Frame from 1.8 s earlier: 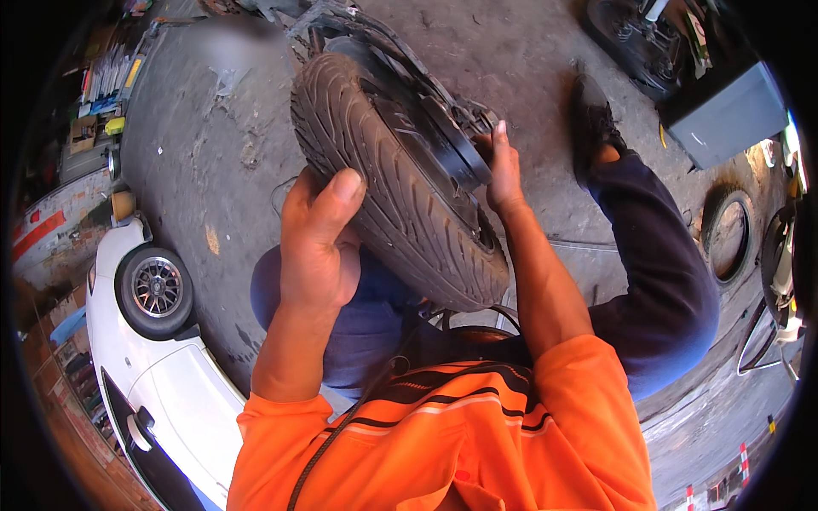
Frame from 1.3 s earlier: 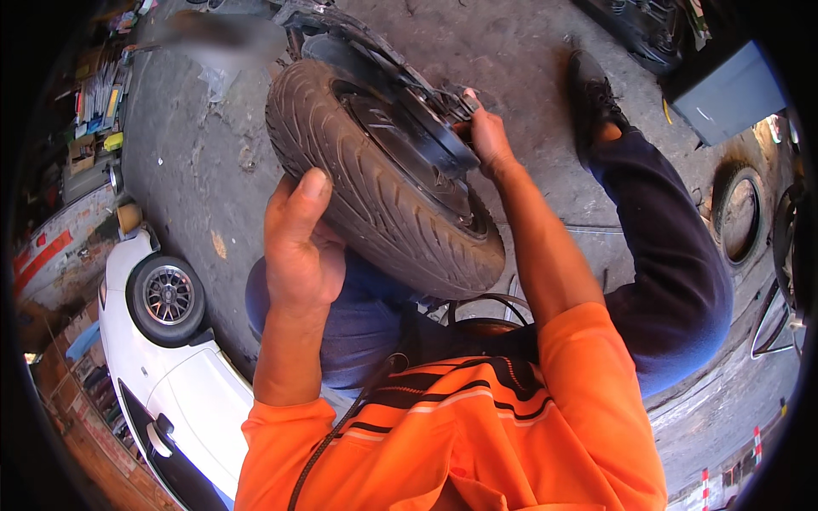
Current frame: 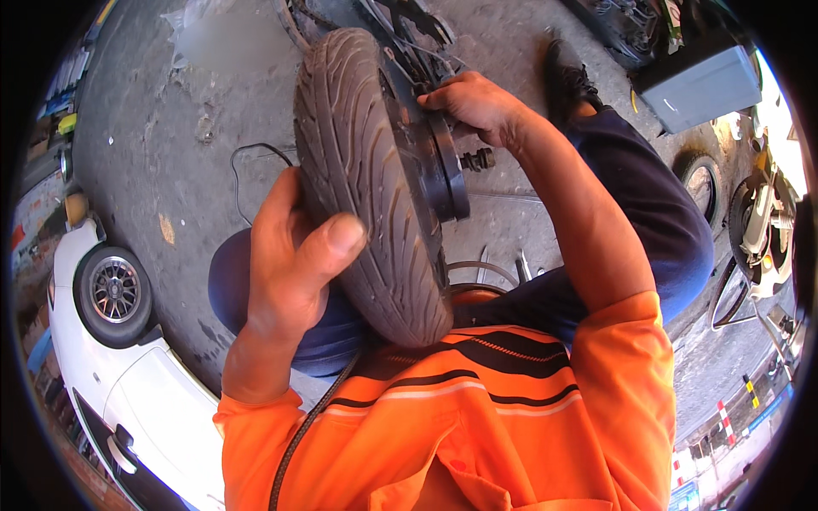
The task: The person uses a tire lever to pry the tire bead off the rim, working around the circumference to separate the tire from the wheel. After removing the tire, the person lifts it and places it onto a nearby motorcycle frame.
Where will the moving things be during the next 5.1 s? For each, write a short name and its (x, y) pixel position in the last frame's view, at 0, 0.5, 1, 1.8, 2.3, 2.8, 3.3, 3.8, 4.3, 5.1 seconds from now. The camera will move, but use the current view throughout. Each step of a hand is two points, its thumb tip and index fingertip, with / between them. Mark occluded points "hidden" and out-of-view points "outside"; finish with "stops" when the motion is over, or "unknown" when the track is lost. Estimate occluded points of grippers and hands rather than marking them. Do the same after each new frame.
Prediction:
scooter wheel with black tire and hub motor: (381, 187) (384, 174) (387, 169) (386, 168) (382, 186) (387, 187) (403, 98) (403, 95) (379, 104) (379, 110)
left hand: (351, 221)/(350, 164) (368, 184)/(361, 154) (369, 156)/(366, 135) (351, 137)/(356, 124) (346, 159)/(351, 145) (315, 176)/(341, 149) (340, 23)/(371, 34) (312, 32)/(341, 31) (280, 72)/(315, 54) (246, 58)/(300, 37)
right hand: (421, 98)/(417, 106) (429, 102)/(420, 98) (422, 85)/(409, 96) (418, 95)/(400, 84) (414, 115)/(394, 96) (424, 93)/(395, 62) (426, 23)/(394, 1) (471, 52)/(462, 49) (438, 69)/(421, 74) (426, 69)/(412, 72)

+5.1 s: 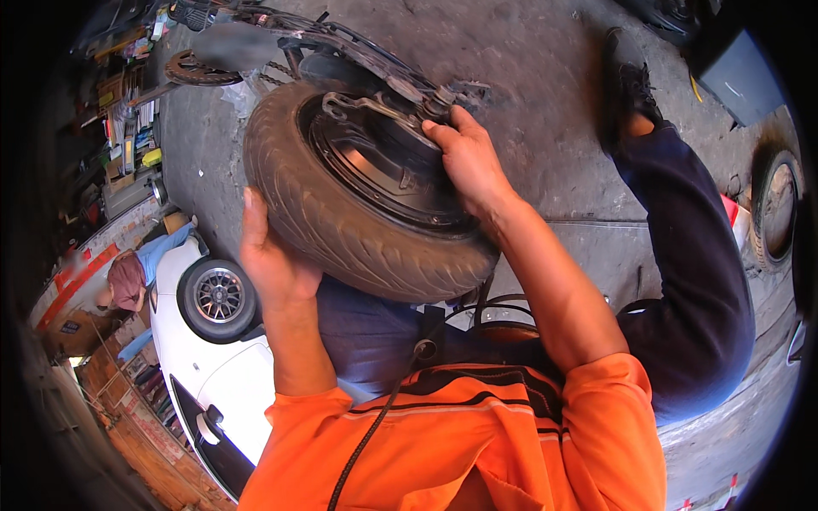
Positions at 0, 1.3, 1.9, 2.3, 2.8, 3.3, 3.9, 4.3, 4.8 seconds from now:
scooter wheel with black tire and hub motor: (373, 189) (373, 190) (372, 189) (374, 184) (373, 194) (365, 210) (388, 196) (386, 195) (369, 188)
left hand: (239, 197)/(273, 162) (231, 193)/(263, 159) (236, 199)/(269, 163) (270, 200)/(301, 165) (257, 223)/(284, 180) (261, 250)/(285, 207) (302, 250)/(330, 195) (330, 243)/(341, 197) (281, 205)/(309, 181)
right hand: (425, 121)/(420, 121) (426, 111)/(423, 121) (430, 119)/(429, 124) (462, 114)/(451, 109) (453, 129)/(448, 135) (436, 116)/(436, 124) (448, 107)/(439, 113) (452, 106)/(447, 114) (446, 108)/(457, 129)

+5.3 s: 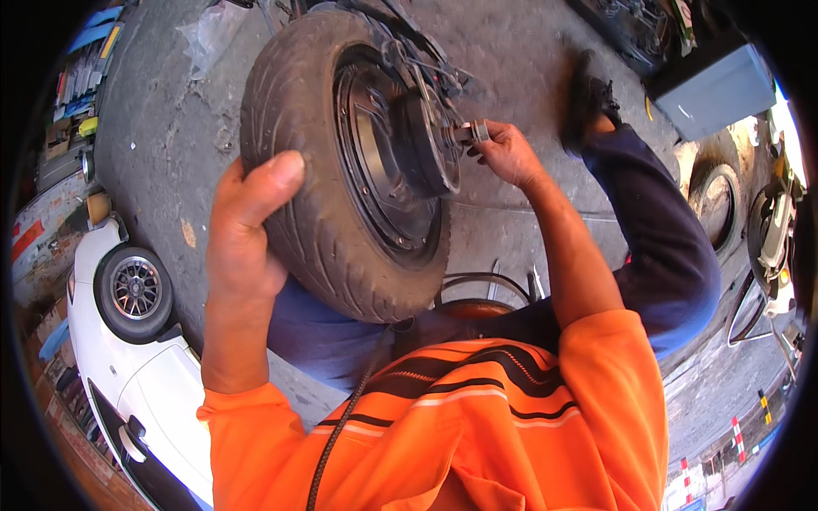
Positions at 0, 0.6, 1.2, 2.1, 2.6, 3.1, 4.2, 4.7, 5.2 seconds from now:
scooter wheel with black tire and hub motor: (349, 164) (348, 180) (366, 145) (423, 124) (425, 117) (426, 121) (426, 102) (420, 105) (414, 107)
left hand: (280, 160)/(304, 129) (208, 136)/(241, 111) (253, 71)/(281, 60) (413, 46)/(413, 60) (387, 14)/(404, 35) (365, 146)/(380, 142) (395, 109)/(396, 107) (383, 113)/(379, 103) (345, 140)/(369, 125)
right hand: (463, 133)/(457, 132) (482, 161)/(477, 153) (503, 185)/(467, 164) (464, 75)/(475, 102) (387, 128)/(413, 38) (401, 134)/(409, 53) (362, 77)/(363, 27) (351, 81)/(358, 28) (334, 76)/(353, 33)

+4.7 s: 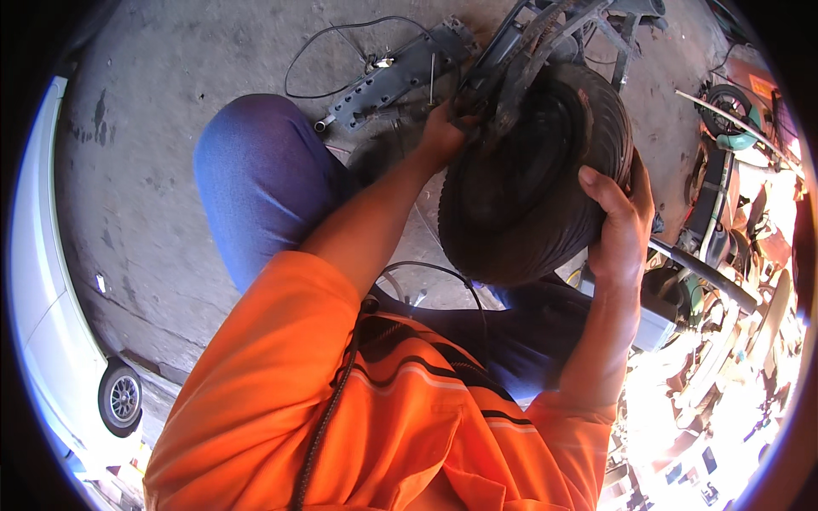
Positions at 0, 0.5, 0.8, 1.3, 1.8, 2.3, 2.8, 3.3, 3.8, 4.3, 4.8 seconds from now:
scooter wheel with black tire and hub motor: (534, 172) (531, 169) (530, 169) (531, 166) (521, 176) (529, 174) (530, 174) (550, 161) stops
black cable with metal cylinder end: (326, 31) (326, 31) (326, 31) (326, 31) (326, 31) (326, 31) (326, 31) (372, 54) (442, 101) (533, 181) (671, 141)
left hand: (477, 116)/(480, 104) (439, 96)/(456, 105) (470, 110)/(450, 102) (461, 92)/(459, 86) (501, 68)/(492, 52) (452, 12)/(440, 13) (470, 23)/(467, 20) (507, 3)/outside outside outside (497, 2)/(489, 10)
right hand: (590, 169)/(606, 134) (587, 148)/(597, 125) (585, 145)/(594, 121) (581, 139)/(590, 118) (546, 169)/(599, 140) (578, 157)/(614, 138) (568, 140)/(624, 112) (318, 55)/(324, 25) (328, 83)/(333, 73) (551, 161)/(570, 155) (733, 141)/(706, 129)

